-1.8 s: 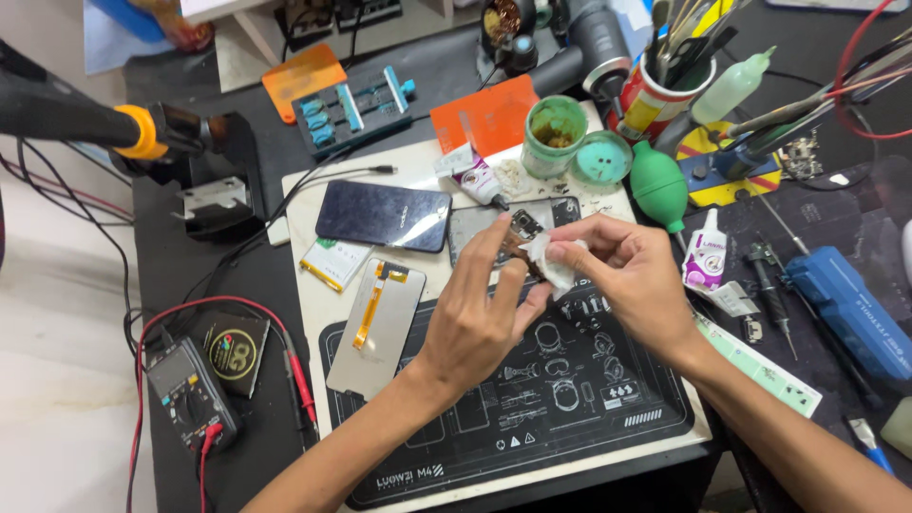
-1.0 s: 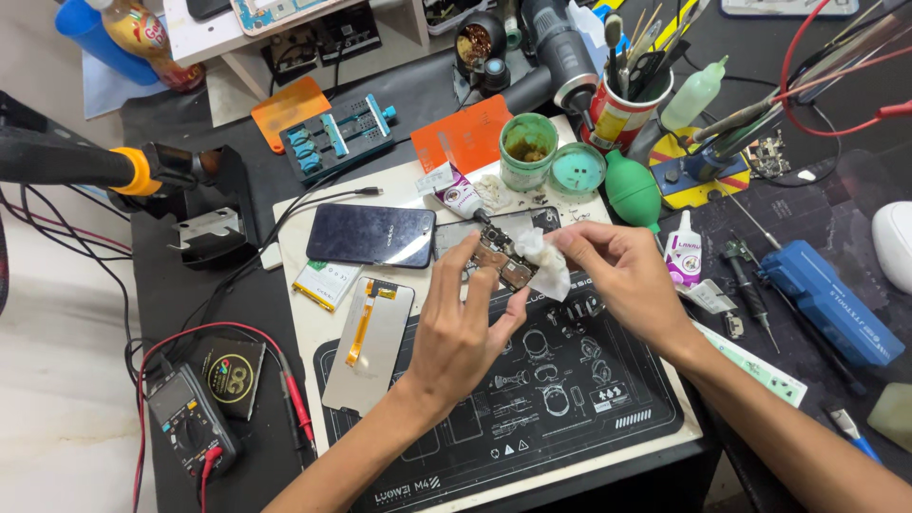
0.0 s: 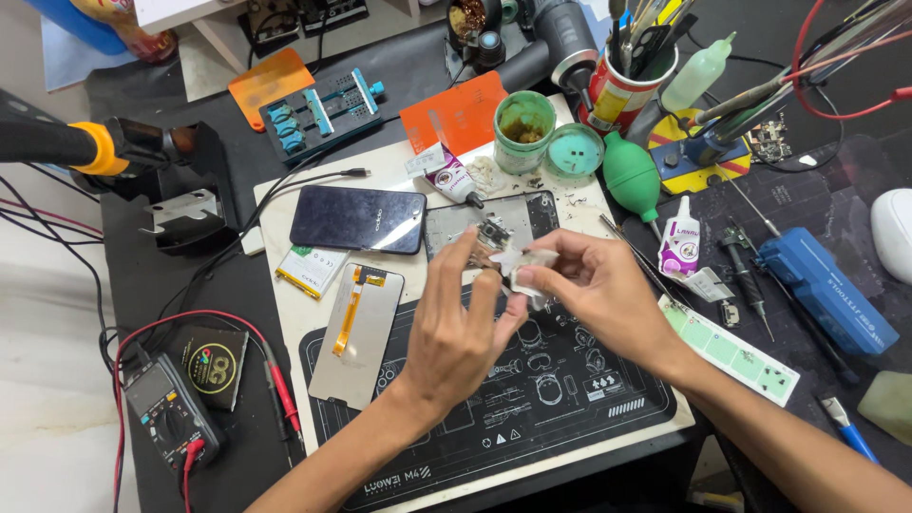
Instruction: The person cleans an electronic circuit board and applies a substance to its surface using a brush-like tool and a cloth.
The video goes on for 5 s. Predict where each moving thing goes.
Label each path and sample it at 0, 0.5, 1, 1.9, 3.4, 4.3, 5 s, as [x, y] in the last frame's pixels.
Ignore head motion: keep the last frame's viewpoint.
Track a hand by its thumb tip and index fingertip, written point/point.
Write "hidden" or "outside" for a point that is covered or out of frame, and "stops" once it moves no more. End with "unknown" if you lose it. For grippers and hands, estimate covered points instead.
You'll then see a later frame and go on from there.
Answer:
small phone circuit board: [494, 245] [496, 251] [506, 273] [520, 280] [507, 275] [506, 277] [507, 250]
crumpled white tissue: [526, 269] [532, 274] [589, 221] [587, 272] [557, 275] [556, 279] [587, 209]
left hand: [520, 295]/[492, 275] [522, 294]/[492, 272] [517, 315]/[490, 278] [544, 327]/[496, 293] [539, 312]/[492, 296] [537, 312]/[488, 297] [522, 288]/[489, 254]
right hand: [526, 273]/[517, 264] [536, 255]/[521, 256] [602, 197]/[574, 218] [598, 250]/[568, 260] [552, 290]/[539, 284] [552, 287]/[540, 289] [609, 202]/[578, 200]

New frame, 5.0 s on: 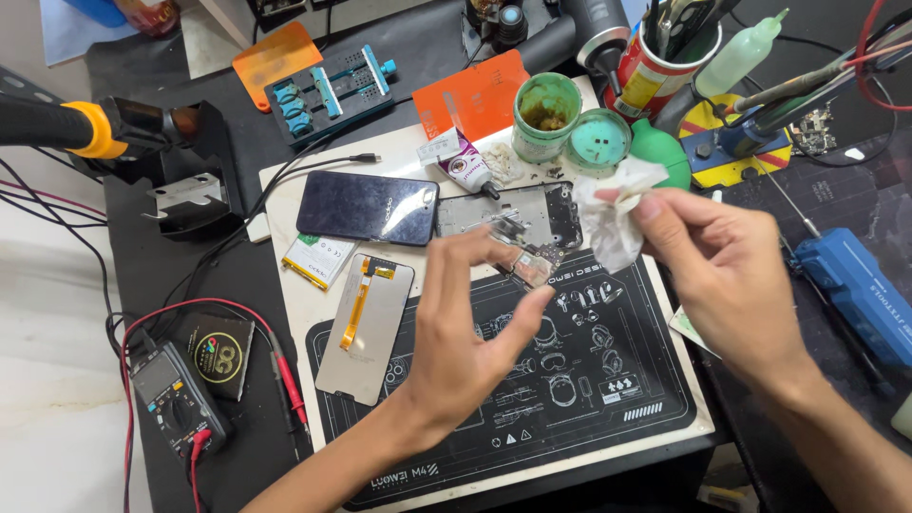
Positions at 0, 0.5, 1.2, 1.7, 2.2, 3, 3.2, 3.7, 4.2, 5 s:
small phone circuit board: [523, 254] [550, 289] [585, 333] [592, 338] [594, 344] [593, 360] [593, 359] [589, 354] [582, 344] [530, 253]
crumpled white tissue: [613, 211] [611, 218] [587, 260] [580, 273] [573, 284] [575, 298] [577, 295] [574, 287] [580, 274] [598, 271]
left hand: [538, 296]/[503, 258] [505, 260]/[577, 295] [531, 302]/[607, 297] [541, 308]/[621, 328] [543, 313]/[615, 341] [549, 325]/[614, 359] [551, 321]/[609, 364] [545, 314]/[614, 347] [537, 313]/[603, 342] [550, 308]/[504, 261]
right hand: [639, 205]/[603, 200] [635, 217]/[601, 202] [613, 250]/[578, 256] [604, 271]/[569, 273] [599, 290]/[565, 296] [578, 326]/[573, 323] [584, 326]/[579, 327] [582, 311]/[576, 322] [605, 267]/[576, 283] [602, 253]/[578, 267]

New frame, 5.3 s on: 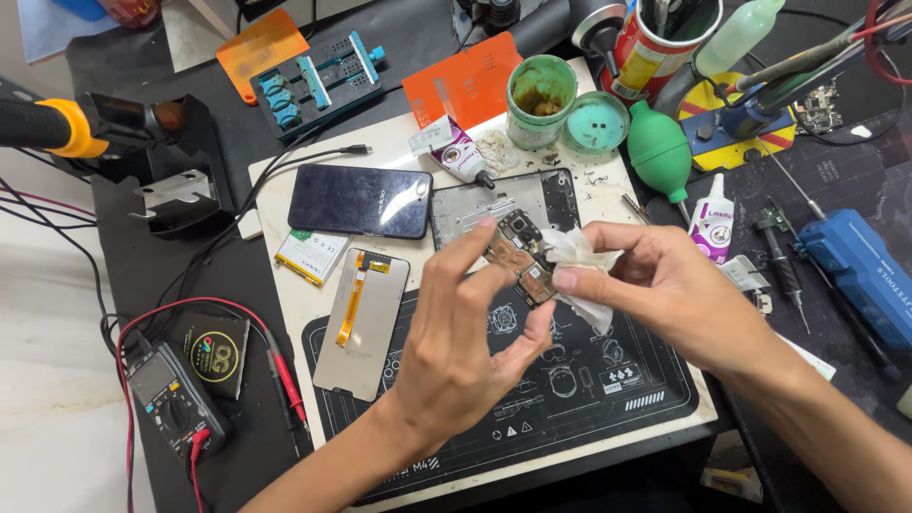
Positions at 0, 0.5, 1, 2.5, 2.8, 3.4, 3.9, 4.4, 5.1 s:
small phone circuit board: [522, 256] [512, 258] [512, 261] [512, 267] [519, 268] [529, 300] [533, 315] [518, 261] [520, 268]
crumpled white tissue: [581, 269] [573, 264] [576, 270] [587, 236] [592, 261] [617, 297] [622, 308] [574, 261] [602, 297]
left hand: [547, 309]/[505, 267] [539, 300]/[490, 263] [545, 303]/[497, 276] [553, 311]/[487, 281] [554, 313]/[497, 294] [564, 338]/[495, 336] [567, 347]/[494, 355] [536, 296]/[503, 262] [538, 317]/[523, 275]
right hand: [566, 281]/[554, 283] [560, 278]/[542, 261] [564, 284]/[548, 273] [597, 221]/[562, 226] [575, 279]/[553, 259] [609, 304]/[578, 288] [608, 325]/[585, 308] [563, 263]/[556, 266] [526, 312]/[522, 246]

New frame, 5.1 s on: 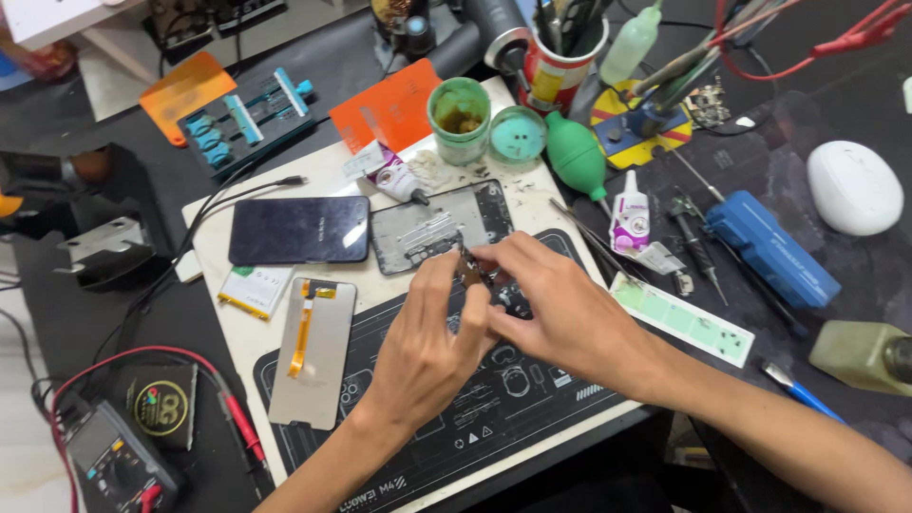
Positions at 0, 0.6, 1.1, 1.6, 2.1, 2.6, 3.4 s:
small phone circuit board: [472, 271] [633, 166] [619, 176] stops
crumpled white tissue: [556, 296] [582, 326] stops
gray and black phone frame: [442, 227] [442, 227] [442, 227] [452, 230] [458, 222] [456, 227] [460, 234]
left hand: [497, 319]/[477, 278] [500, 313]/[491, 298] [426, 308]/[439, 275] [434, 268]/[428, 237] [437, 265]/[433, 212] [434, 262]/[430, 208] [461, 275]/[447, 224]
right hand: [483, 314]/[476, 252] [634, 187]/[668, 146] [627, 179]/[639, 149] [545, 238]/[545, 202] [523, 259]/[516, 191] [511, 264]/[489, 177] [516, 269]/[486, 188]

